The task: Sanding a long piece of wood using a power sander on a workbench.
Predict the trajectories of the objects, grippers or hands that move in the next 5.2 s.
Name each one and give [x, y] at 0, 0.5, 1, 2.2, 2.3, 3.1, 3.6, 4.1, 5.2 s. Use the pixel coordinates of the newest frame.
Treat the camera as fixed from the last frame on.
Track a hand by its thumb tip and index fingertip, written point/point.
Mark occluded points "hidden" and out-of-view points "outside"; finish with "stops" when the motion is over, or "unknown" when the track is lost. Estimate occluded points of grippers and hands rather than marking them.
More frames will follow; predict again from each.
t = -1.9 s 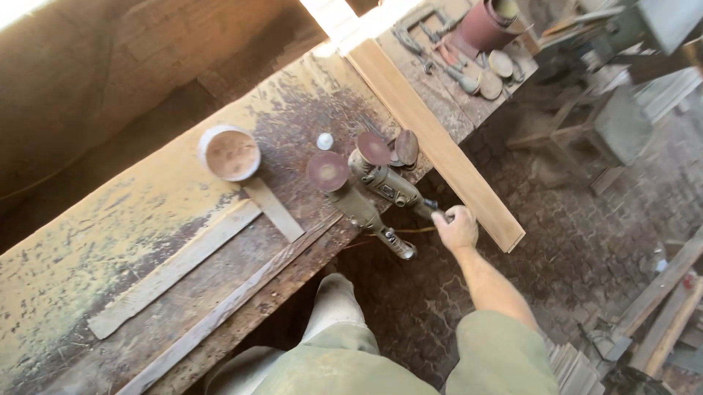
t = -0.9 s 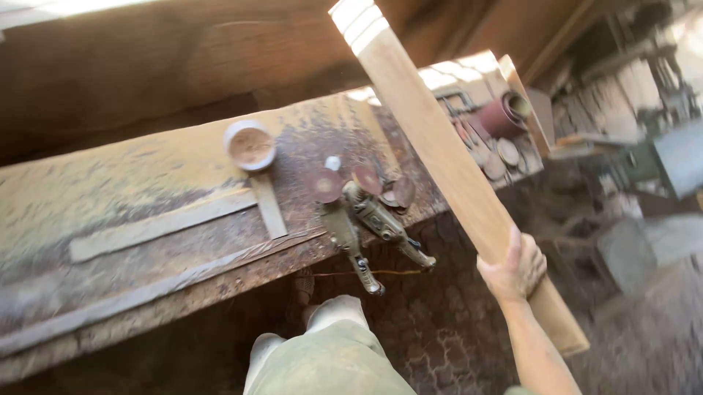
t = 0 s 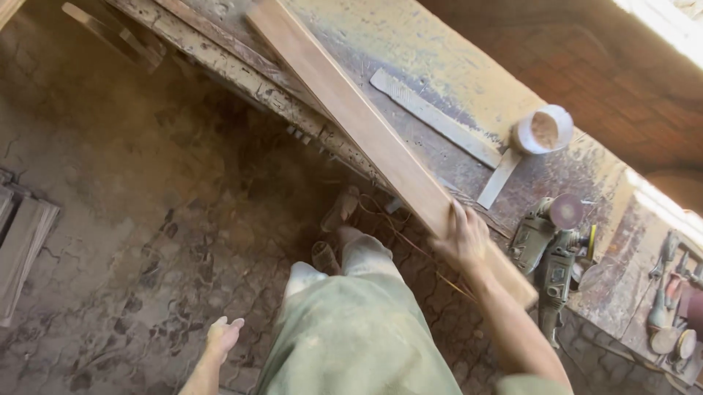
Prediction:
long light wooden plank: [379, 148] [347, 109] [337, 100] [325, 132] [312, 122] [309, 115] [330, 143] [303, 130] [303, 130]
power sander with olive body and reddish disc: [534, 241] [534, 241] [534, 241] [534, 241] [534, 241] [534, 241] [534, 241] [537, 250] [333, 144]
left hand: [241, 321]/[225, 319] [264, 255]/[259, 264] [278, 145]/[271, 129] [302, 88]/[303, 89] [296, 82]/[297, 85] [299, 95]/[296, 81] [323, 136]/[304, 117] [366, 251]/[356, 240] [317, 197]/[308, 216]
right hand: [433, 242]/[455, 198] [397, 155]/[406, 133] [370, 162]/[382, 138] [362, 154]/[377, 141] [361, 149]/[377, 137] [338, 142]/[354, 135] [491, 234]/[502, 234] [516, 247]/[545, 252] [330, 138]/[331, 132]

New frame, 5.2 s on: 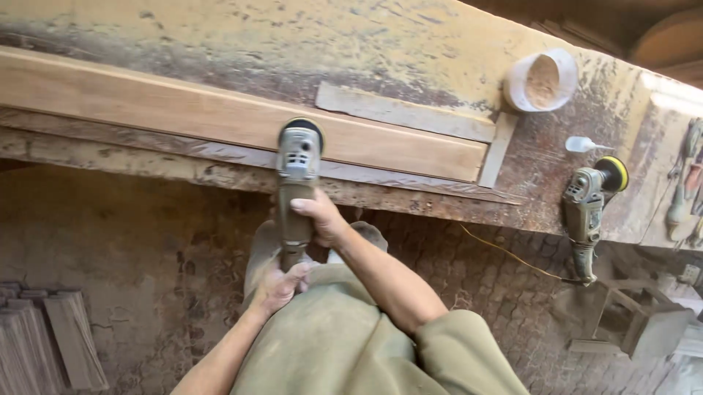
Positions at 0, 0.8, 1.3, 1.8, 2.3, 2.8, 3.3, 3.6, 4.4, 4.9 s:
power sander with olive body and reddish disc: [297, 192] [400, 188] [438, 180] [449, 176] [448, 184] [343, 193] [417, 196] [298, 192] [433, 182] [306, 150]
left hand: [309, 261]/[308, 279] [407, 243]/[387, 245] [438, 228]/[423, 238] [450, 220]/[435, 236] [449, 227]/[434, 234] [360, 248]/[353, 256] [408, 234]/[385, 242] [277, 235]/[265, 243] [411, 218]/[389, 229] [271, 198]/[270, 211]
right hand: [291, 202]/[289, 184] [423, 200]/[423, 183] [463, 182]/[461, 175] [472, 178]/[469, 170] [461, 184]/[459, 179] [367, 205]/[367, 188] [417, 198]/[417, 190] [275, 200]/[286, 187] [426, 174]/[418, 174] [286, 154]/[292, 146]

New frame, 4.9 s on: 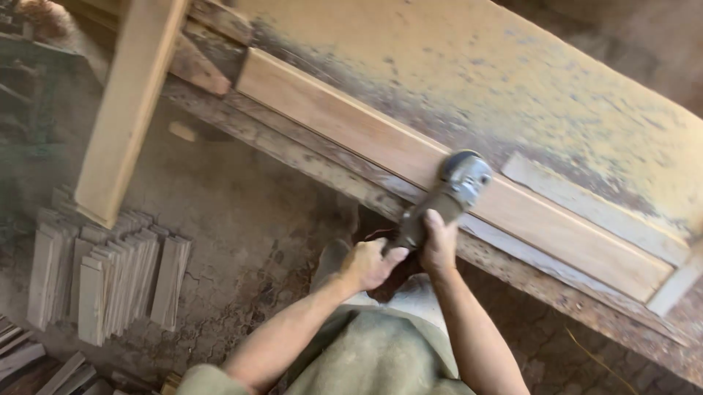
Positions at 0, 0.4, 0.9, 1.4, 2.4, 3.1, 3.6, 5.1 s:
power sander with olive body and reddish disc: [439, 208] [262, 117] [248, 112] [347, 172] [359, 174] [356, 167] [248, 125] [234, 138]
left hand: [409, 251]/[390, 253] [255, 177]/[264, 202] [238, 174]/[246, 203] [322, 226]/[314, 247] [323, 221]/[322, 231] [320, 214]/[312, 233] [244, 187]/[249, 210] [224, 195]/[238, 231]
right hand: [430, 211]/[435, 204] [236, 126]/[250, 121] [217, 120]/[234, 116] [324, 175]/[338, 164] [341, 182]/[351, 173] [333, 166]/[346, 157] [215, 132]/[241, 131] [202, 151]/[226, 140]

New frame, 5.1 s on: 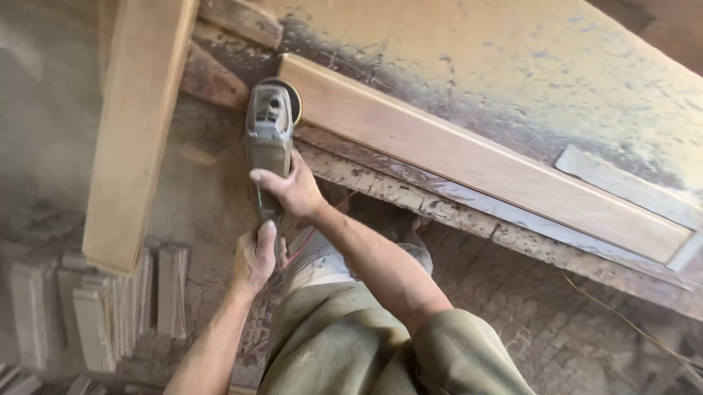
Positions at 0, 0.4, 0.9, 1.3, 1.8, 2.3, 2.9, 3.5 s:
power sander with olive body and reddish disc: [270, 156] [396, 195] [349, 189] [341, 175] [397, 215] [639, 302] [337, 166] [424, 230]
left hand: [267, 220]/[283, 253] [366, 252]/[353, 266] [336, 247]/[327, 263] [314, 237]/[309, 258] [362, 272]/[352, 291] [626, 344]/[577, 330] [327, 234]/[331, 263] [391, 286]/[376, 301]
right hand: [243, 179]/[261, 157] [385, 203]/[389, 192] [328, 201]/[336, 182] [321, 189]/[323, 177] [401, 239]/[404, 212] [620, 300]/[607, 286] [312, 183]/[324, 165] [422, 255]/[425, 233]

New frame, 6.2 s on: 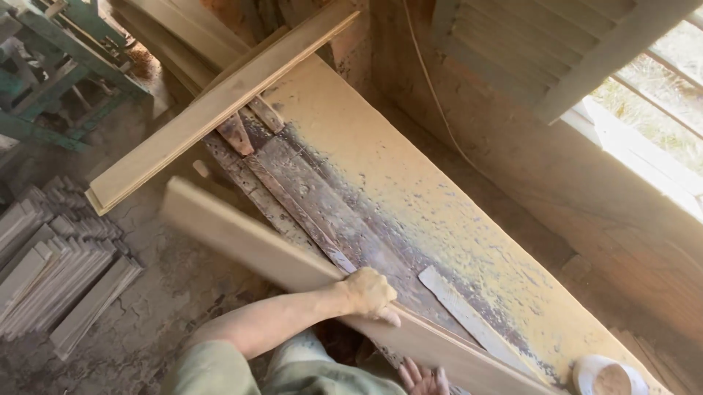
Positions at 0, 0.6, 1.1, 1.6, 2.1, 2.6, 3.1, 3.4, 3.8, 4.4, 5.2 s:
long light wooden plank: [357, 298] [231, 173] [274, 61] hidden hidden hidden hidden hidden hidden hidden hidden
left hand: [399, 327]/[375, 301] [246, 187]/[240, 170] [293, 86]/[280, 78] unknown
right hand: [442, 369]/[433, 351] [285, 175]/[290, 170] [317, 306]/[326, 314] [277, 358]/[277, 357] outside outside outside outside outside outside outside

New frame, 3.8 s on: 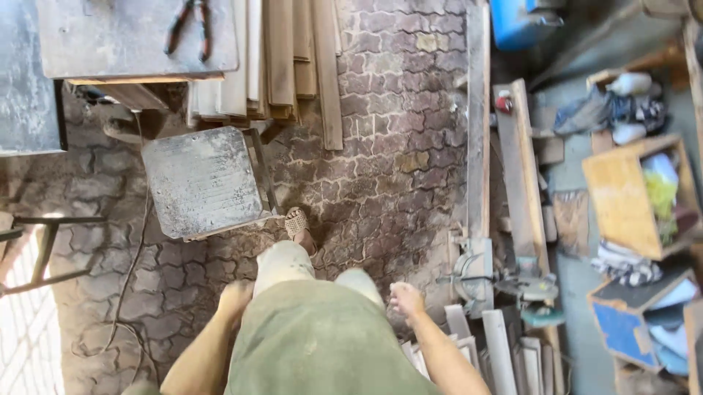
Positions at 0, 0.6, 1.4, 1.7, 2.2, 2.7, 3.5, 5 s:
pale whitish wooden plank: [280, 49] [280, 49] [280, 49] [280, 49] outside outside outside outside
bunch of yellowish wooden planks: hidden hidden hidden hidden hidden [380, 9] outside [422, 34]
left hand: [254, 293]/[241, 292] [242, 274]/[242, 295] [313, 241]/[303, 248] [328, 177]/[328, 188] [332, 70]/[320, 86] [383, 98]/[380, 112] [387, 34]/[378, 48] [368, 112]/[362, 108]
right hand: [395, 287]/[394, 287] [403, 268]/[398, 271] [410, 153]/[415, 151] [398, 137]/[403, 136] [386, 7]/[398, 13] [437, 59]/[444, 48] [447, 16]/[466, 7] [420, 78]/[421, 71]

